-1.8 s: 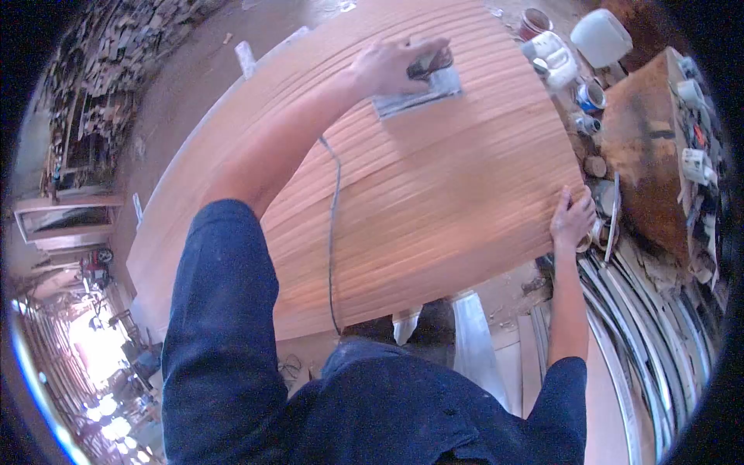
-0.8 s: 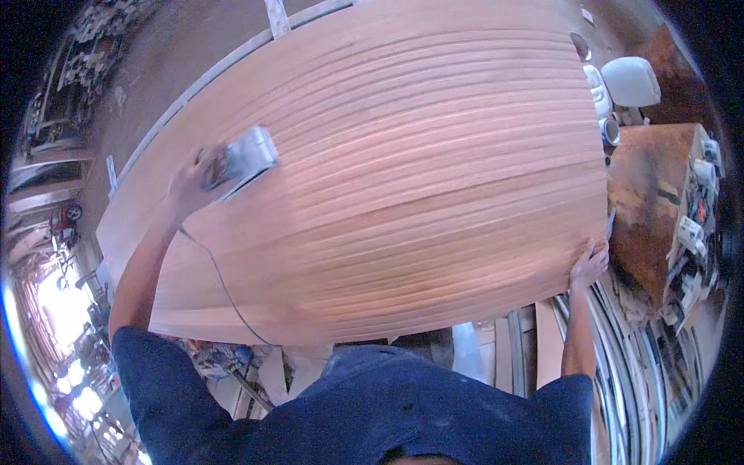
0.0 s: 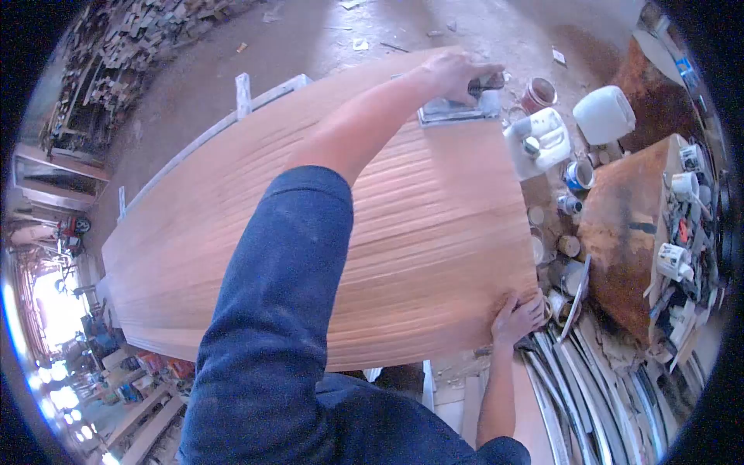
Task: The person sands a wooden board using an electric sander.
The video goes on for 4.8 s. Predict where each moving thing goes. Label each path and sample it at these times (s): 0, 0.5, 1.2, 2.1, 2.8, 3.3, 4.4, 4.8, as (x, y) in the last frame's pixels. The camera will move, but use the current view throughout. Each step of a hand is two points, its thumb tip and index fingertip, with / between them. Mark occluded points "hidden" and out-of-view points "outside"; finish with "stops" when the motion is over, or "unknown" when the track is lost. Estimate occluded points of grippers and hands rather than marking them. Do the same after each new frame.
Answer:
corded electric sander: (465, 98) (229, 155) (176, 182) (452, 63) (306, 71) (183, 148) (385, 76) (476, 77)
left hand: (471, 100)/(501, 68) (227, 167)/(233, 126) (168, 197)/(165, 167) (454, 64)/(473, 32) (309, 71)/(320, 29) (180, 153)/(173, 121) (378, 80)/(396, 37) (474, 78)/(493, 44)

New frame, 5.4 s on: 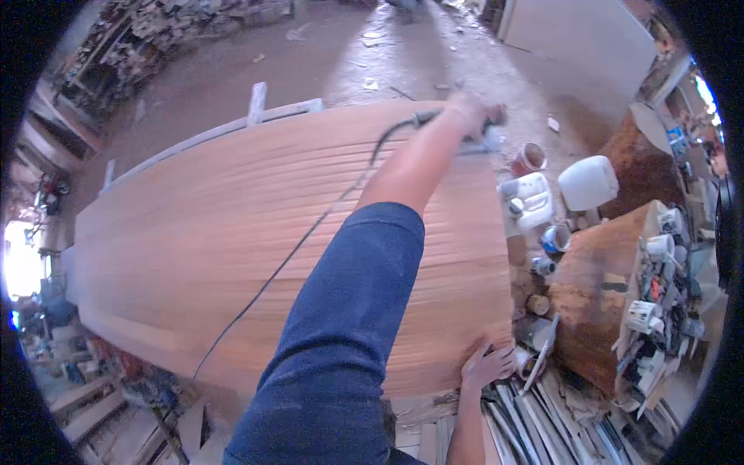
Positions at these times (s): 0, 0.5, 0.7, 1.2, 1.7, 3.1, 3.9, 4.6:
corded electric sander: (481, 128) (298, 115) (225, 132) (135, 172) (102, 202) (227, 152) (150, 178) (90, 209)
left hand: (476, 142)/(500, 111) (302, 120)/(318, 75) (228, 136)/(233, 93) (137, 173)/(130, 146) (101, 197)/(95, 182) (228, 156)/(241, 110) (150, 184)/(152, 148) (89, 213)/(84, 195)
right hand: (489, 337)/(516, 341) (490, 340)/(516, 342) (475, 338)/(501, 342) (198, 259)/(207, 236) (191, 256)/(200, 234) (184, 273)/(195, 252) (226, 357)/(244, 348) (214, 353)/(229, 344)

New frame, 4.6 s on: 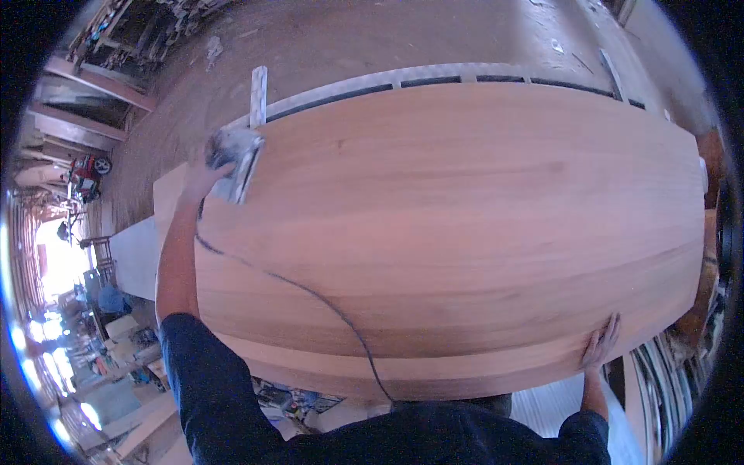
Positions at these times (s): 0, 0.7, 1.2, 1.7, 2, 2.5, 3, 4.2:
corded electric sander: (234, 159) (300, 163) (605, 162) (677, 187) (657, 183) (625, 165) (595, 157) (706, 217)
left hand: (231, 166)/(212, 132) (287, 180)/(278, 130) (598, 168)/(613, 121) (679, 192)/(692, 163) (656, 189)/(671, 152) (618, 174)/(632, 132) (592, 174)/(596, 117) (706, 221)/(713, 196)
right hand: (598, 331)/(615, 314) (602, 344)/(600, 353) (607, 358)/(607, 368) (601, 359)/(604, 370) (603, 360)/(607, 369) (655, 317)/(654, 324) (686, 296)/(683, 298) (671, 323)/(668, 331)

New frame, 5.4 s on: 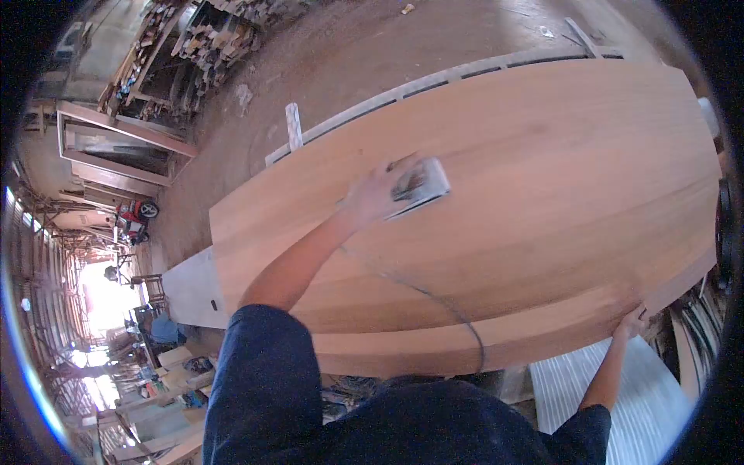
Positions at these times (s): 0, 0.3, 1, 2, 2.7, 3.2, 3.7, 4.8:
corded electric sander: (416, 185) (308, 211) (363, 199) (607, 133) (375, 221) (264, 269) (283, 255) (599, 174)
left hand: (411, 207)/(414, 158) (295, 230)/(289, 195) (342, 223)/(350, 183) (608, 135)/(625, 99) (366, 239)/(369, 199) (254, 287)/(248, 266) (272, 274)/(264, 241) (601, 181)/(618, 133)
right hand: (641, 302)/(636, 314) (641, 298)/(645, 302) (629, 287)/(631, 298) (581, 267)/(597, 289) (606, 264)/(604, 269) (613, 272)/(620, 273) (564, 268)/(581, 278) (593, 258)/(605, 270)

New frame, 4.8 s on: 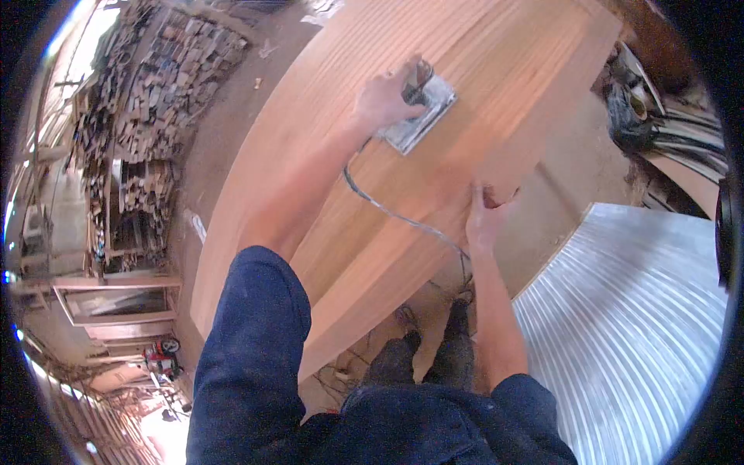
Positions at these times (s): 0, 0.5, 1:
corded electric sander: (418, 105) (301, 259) (244, 328)
left hand: (424, 109)/(413, 55) (308, 268)/(294, 233) (248, 341)/(234, 321)
right hand: (476, 180)/(513, 182) (505, 170)/(507, 172) (524, 181)/(533, 182)

